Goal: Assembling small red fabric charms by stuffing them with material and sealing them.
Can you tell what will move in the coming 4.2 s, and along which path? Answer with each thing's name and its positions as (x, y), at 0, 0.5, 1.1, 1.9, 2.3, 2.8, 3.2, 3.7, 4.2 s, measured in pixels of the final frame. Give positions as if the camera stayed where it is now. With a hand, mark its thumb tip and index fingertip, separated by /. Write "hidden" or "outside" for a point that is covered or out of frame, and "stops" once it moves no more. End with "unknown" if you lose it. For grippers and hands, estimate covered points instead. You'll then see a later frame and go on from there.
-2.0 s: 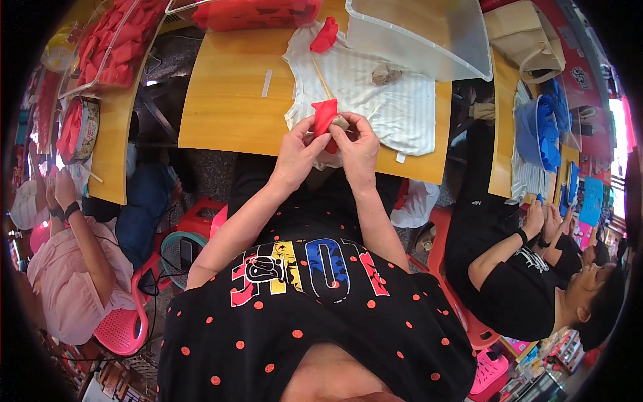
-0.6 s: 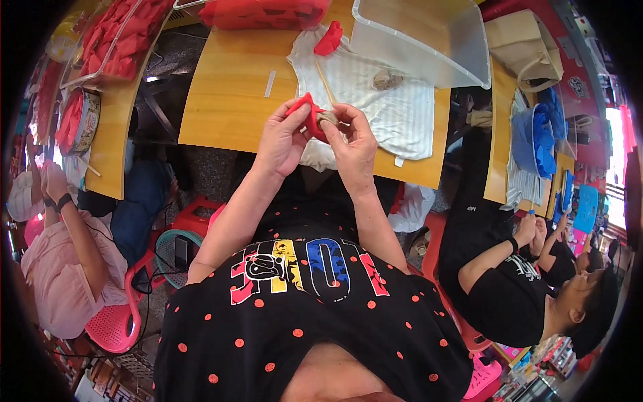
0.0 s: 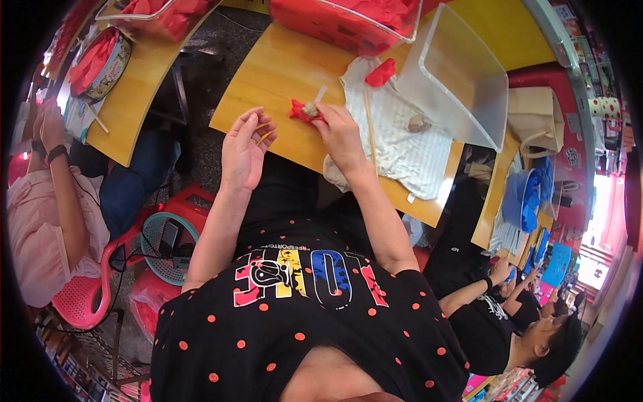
red fabric pouch: (303, 113) (314, 99) (300, 133) (314, 138) (309, 143) stops
beige filling packet: (310, 110) (318, 92) (307, 126) (321, 136) (313, 142) (316, 147) (313, 146) (309, 144) (318, 140)
left hand: (251, 119)/(260, 111) (254, 128)/(261, 122) (288, 123)/(296, 118) (300, 124)/(312, 122) (298, 127)/(309, 123) (313, 141)/(312, 121) (314, 144)/(314, 127) (300, 135)/(301, 127) (302, 132)/(310, 129)
right hand: (316, 117)/(317, 100) (328, 110)/(336, 86) (319, 138)/(311, 122) (325, 138)/(326, 130) (324, 148)/(319, 139) (326, 149)/(327, 138) (323, 148)/(323, 143) (316, 161)/(321, 147) (320, 157)/(322, 149)

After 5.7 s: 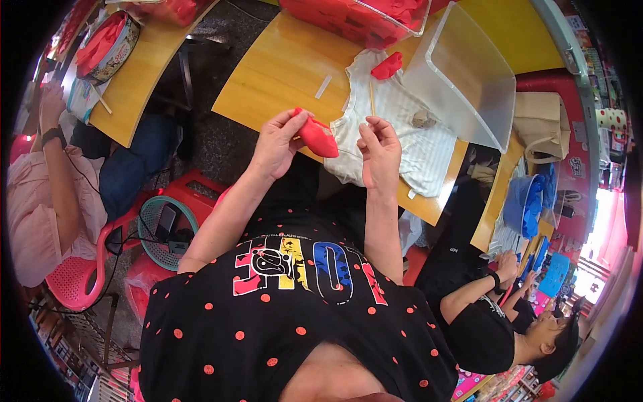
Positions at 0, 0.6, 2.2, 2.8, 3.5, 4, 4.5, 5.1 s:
red fabric pouch: (318, 136) (319, 106) (319, 96) (312, 114) (302, 127) (299, 128) (303, 131) (305, 129)
left hand: (302, 114)/(311, 114) (235, 101)/(245, 96) (236, 108)/(259, 104) (290, 120)/(293, 108) (292, 119)/(293, 110) (299, 131)/(299, 118) (301, 137)/(301, 121) (297, 131)/(296, 118)
right hand: (355, 130)/(361, 121) (327, 111)/(332, 111) (325, 106)/(333, 101) (320, 125)/(328, 117) (315, 135)/(322, 121) (310, 139)/(317, 133) (314, 139)/(315, 136) (339, 125)/(347, 111)

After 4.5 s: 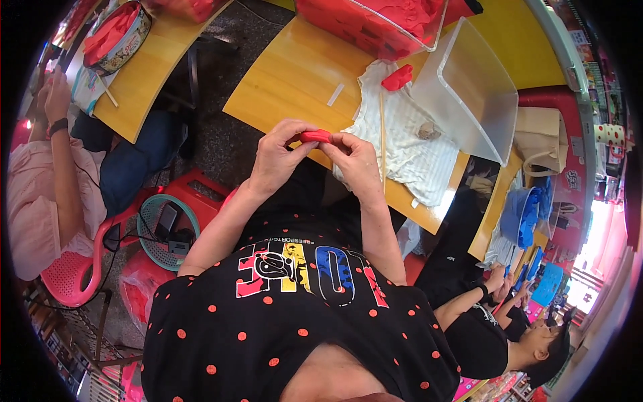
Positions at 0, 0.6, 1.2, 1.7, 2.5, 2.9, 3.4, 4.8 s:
red fabric pouch: (315, 138) (318, 136) (325, 119) (329, 112) (330, 118) (318, 138) (318, 136) (380, 237)
left hand: (314, 144)/(314, 128) (310, 138)/(309, 125) (257, 117)/(266, 112) (289, 141)/(286, 119) (271, 126)/(275, 113) (296, 127)/(302, 121) (305, 119)/(305, 124) (317, 193)/(321, 188)
right hand: (325, 147)/(326, 143) (351, 134)/(359, 121) (332, 121)/(332, 118) (333, 115)/(337, 111) (338, 124)/(344, 121) (327, 142)/(331, 136) (339, 141)/(329, 147) (384, 238)/(385, 236)

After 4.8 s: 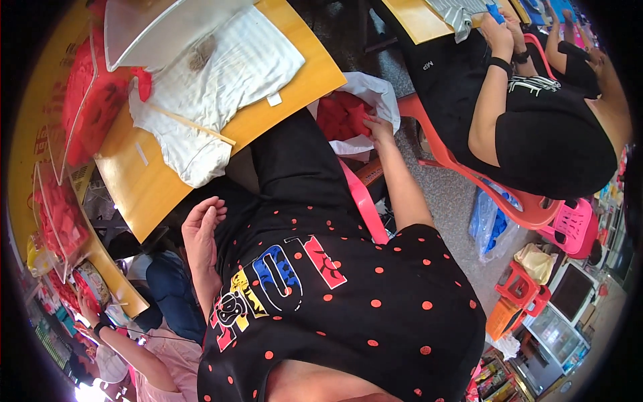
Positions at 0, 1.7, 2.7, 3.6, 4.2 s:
beige filling packet: (202, 53) (198, 112) (238, 92) (222, 76) (222, 76)
left hand: (211, 209)/(213, 199) (174, 138)/(167, 120) (195, 104)/(185, 88) (199, 94)/(183, 80) (193, 90)/(191, 84)
right hand: (362, 117)/(363, 114) (194, 110)/(190, 105) (213, 85)/(213, 83) (247, 46)/(253, 28) (251, 87)/(250, 81)

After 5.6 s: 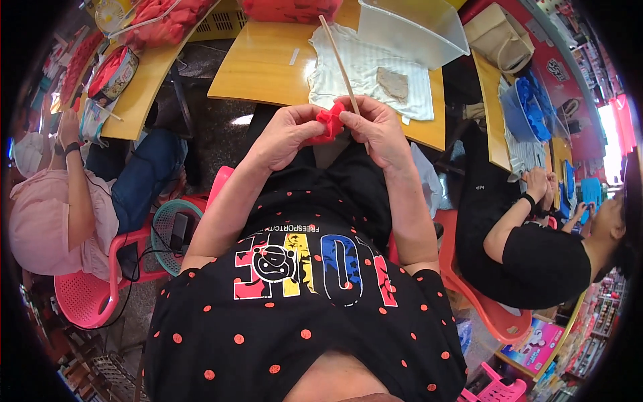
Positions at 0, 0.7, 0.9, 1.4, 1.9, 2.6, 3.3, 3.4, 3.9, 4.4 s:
red fabric pouch: (330, 123) (341, 149) (335, 147) (345, 120) (317, 130) (316, 140) (320, 138) (326, 137) (325, 138) (314, 130)
wooden stick: (342, 68) (345, 89) (339, 90) (385, 84) (356, 89) (322, 100) (330, 95) (336, 93) (336, 98) (355, 99)
left hand: (324, 122)/(333, 118) (334, 149)/(336, 143) (335, 151)/(332, 148) (315, 128)/(312, 128) (316, 112)/(328, 117) (318, 111)/(325, 113) (320, 111)/(322, 111) (317, 110)/(320, 109) (323, 115)/(328, 114) (302, 103)/(307, 101)
right hand: (344, 112)/(337, 102) (346, 129)/(341, 126) (342, 129)/(338, 127) (366, 115)/(365, 111) (343, 125)/(345, 118) (330, 141)/(330, 134) (330, 136)/(334, 124) (337, 135)/(340, 127) (342, 137)/(345, 131) (348, 127)/(354, 128)

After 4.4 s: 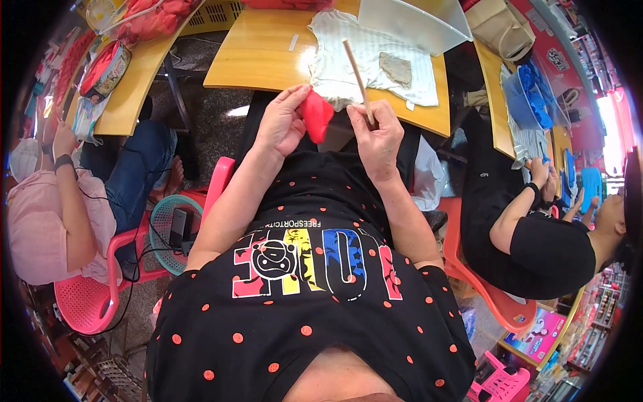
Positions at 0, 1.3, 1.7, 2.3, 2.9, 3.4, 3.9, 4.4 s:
red fabric pouch: (316, 116) (292, 91) (292, 95) (298, 86) (299, 96) (297, 97) (294, 92) (294, 88)
wooden stick: (359, 82) (324, 107) (323, 112) (328, 104) (328, 107) (328, 109) (319, 110) (322, 103)
left hand: (304, 87)/(308, 86) (288, 80)/(291, 54) (301, 95)/(306, 75) (294, 76)/(306, 72) (302, 89)/(311, 92) (302, 91)/(309, 93) (295, 86)/(307, 88) (289, 80)/(302, 84)
right hand: (353, 111)/(359, 112) (355, 124)/(348, 113) (345, 125)/(337, 117) (346, 117)/(339, 108) (347, 120)/(340, 111) (350, 121)/(343, 112) (333, 123)/(326, 117) (338, 116)/(330, 111)

